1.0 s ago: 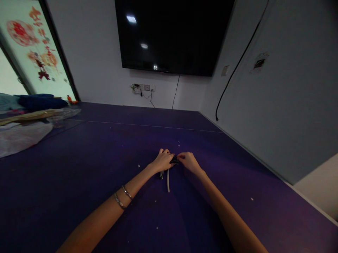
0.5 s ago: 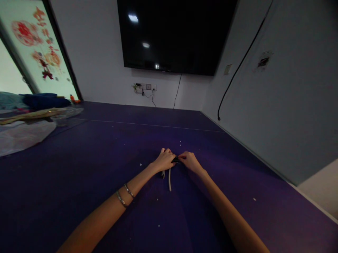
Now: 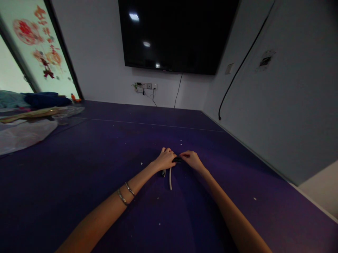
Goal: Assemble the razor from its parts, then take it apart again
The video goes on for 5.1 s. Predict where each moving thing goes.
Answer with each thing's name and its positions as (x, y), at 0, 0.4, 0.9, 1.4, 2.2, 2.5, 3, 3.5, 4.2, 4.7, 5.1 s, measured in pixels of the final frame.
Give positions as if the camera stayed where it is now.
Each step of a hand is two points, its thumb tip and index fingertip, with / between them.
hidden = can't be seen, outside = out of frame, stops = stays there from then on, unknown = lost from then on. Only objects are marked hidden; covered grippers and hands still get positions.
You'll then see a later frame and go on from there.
gray and black razor handle: (164, 171) (164, 171) (164, 171) (164, 166) (178, 158) (209, 159) (223, 166) hidden hidden (224, 171) (224, 171)
long curved white razor handle: (171, 175) (171, 175) (171, 175) (171, 175) (171, 175) (171, 175) (172, 173) (174, 171) (212, 174) (245, 181) (241, 180)
left hand: (176, 163)/(176, 160) (176, 158)/(177, 153) (167, 166)/(162, 166) (168, 170)/(164, 171) (180, 169)/(174, 168) (178, 173)/(173, 175) (174, 171)/(169, 172) (173, 169)/(170, 172) (196, 178)/(191, 176) (175, 162)/(174, 155) (177, 162)/(177, 154)
right hand: (182, 156)/(179, 156) (186, 155)/(183, 154) (186, 155)/(183, 155) (187, 155)/(184, 155) (177, 156)/(177, 155) (207, 158)/(204, 157) (223, 168)/(221, 169) (211, 164)/(209, 161) (205, 161)/(203, 158) (234, 169)/(233, 172) (229, 168)/(228, 169)

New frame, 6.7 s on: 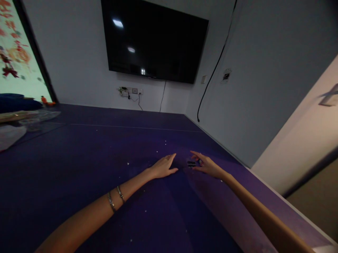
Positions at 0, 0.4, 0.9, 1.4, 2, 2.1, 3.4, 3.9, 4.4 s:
razor blade cartridge pack: (193, 164) (216, 161) (214, 163) stops
left hand: (177, 169)/(175, 154) (165, 164)/(163, 156) (164, 164)/(163, 157) (164, 163)/(163, 158) (158, 157)/(158, 154) (151, 155)/(151, 152) (126, 160)/(126, 157) stops
right hand: (195, 168)/(191, 151) (217, 164)/(215, 152) (217, 166)/(211, 154) (216, 166)/(209, 153) (202, 160)/(194, 151) (193, 163)/(186, 156) (178, 165)/(177, 160) stops

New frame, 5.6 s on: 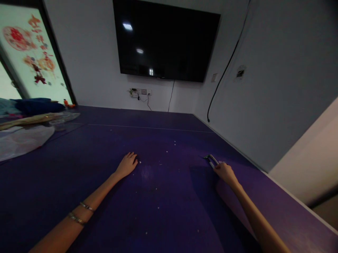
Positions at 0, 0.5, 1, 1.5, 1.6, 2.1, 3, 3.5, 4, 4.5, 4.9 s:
gray and black razor handle: (213, 165) (192, 154) (172, 156) (160, 159) (157, 158) stops
long curved white razor handle: (218, 163) (218, 163) (218, 163) (218, 163) (218, 163) (220, 167) (220, 168) (193, 163) (165, 161) stops
left hand: (137, 160)/(137, 155) (168, 157)/(168, 161) (176, 155)/(174, 162) (161, 155)/(161, 158) (158, 155)/(157, 158) (157, 156)/(155, 158) (156, 159)/(152, 161) (157, 159)/(154, 162) (158, 160)/(155, 162) (158, 158)/(155, 162) (153, 154)/(152, 160)
right hand: (215, 170)/(214, 172) (195, 158)/(193, 161) (177, 161)/(176, 163) (180, 164)/(179, 166) (189, 165)/(187, 167) (217, 165)/(216, 166) (219, 167)/(220, 170) (191, 162)/(193, 167) (164, 159)/(166, 161) (163, 159)/(166, 161) (187, 156)/(186, 154)

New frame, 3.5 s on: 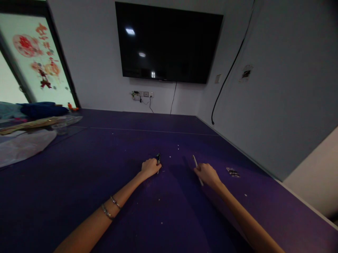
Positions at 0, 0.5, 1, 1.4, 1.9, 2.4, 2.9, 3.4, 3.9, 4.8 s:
long curved white razor handle: (198, 170) (168, 167) stops
razor blade cartridge pack: (233, 172) (233, 172) (233, 172) (233, 172) (233, 172) (234, 171) (228, 167) (183, 163) (175, 162) hidden
left hand: (159, 164)/(157, 167) (161, 165)/(158, 167) (161, 164)/(157, 167) (156, 159)/(155, 165) stops
right hand: (196, 168)/(198, 173) (167, 165)/(169, 166) (166, 165)/(169, 166) (191, 161)/(190, 159) (236, 172)/(229, 163) (239, 174)/(230, 164) (229, 170)/(225, 161) (185, 167)/(182, 156) (176, 166)/(173, 156) (166, 167)/(169, 169)

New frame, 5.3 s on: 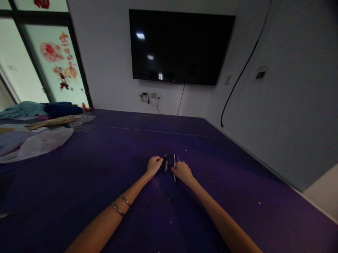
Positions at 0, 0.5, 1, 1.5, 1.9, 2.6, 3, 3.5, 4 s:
left hand: (162, 159)/(161, 165) (161, 158)/(161, 164) (161, 158)/(161, 164) (158, 154)/(158, 160) (150, 157)/(152, 152) (152, 159)/(152, 154) (152, 159)/(153, 154) (158, 157)/(157, 158) (171, 163)/(167, 162)
right hand: (174, 168)/(175, 170) (173, 165)/(176, 170) (197, 164)/(196, 164) (198, 167)/(198, 163) stops

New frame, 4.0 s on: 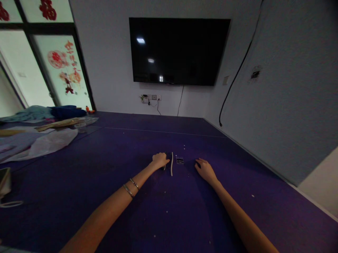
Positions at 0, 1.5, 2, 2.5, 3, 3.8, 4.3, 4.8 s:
gray and black razor handle: (165, 163) (155, 152) (155, 155) (154, 157) (154, 156) (165, 152) stops
left hand: (169, 160)/(166, 160) (159, 145)/(158, 151) (157, 148)/(158, 154) (159, 149)/(157, 155) (158, 147)/(157, 154) (168, 149)/(169, 151) (170, 152)/(169, 151) (171, 153)/(169, 152)
right hand: (196, 164)/(195, 160) (196, 164)/(196, 161) (197, 164)/(196, 160) (196, 164)/(196, 160) (196, 164)/(196, 160) (197, 164)/(196, 161) (198, 161)/(196, 158) (171, 160)/(174, 162)

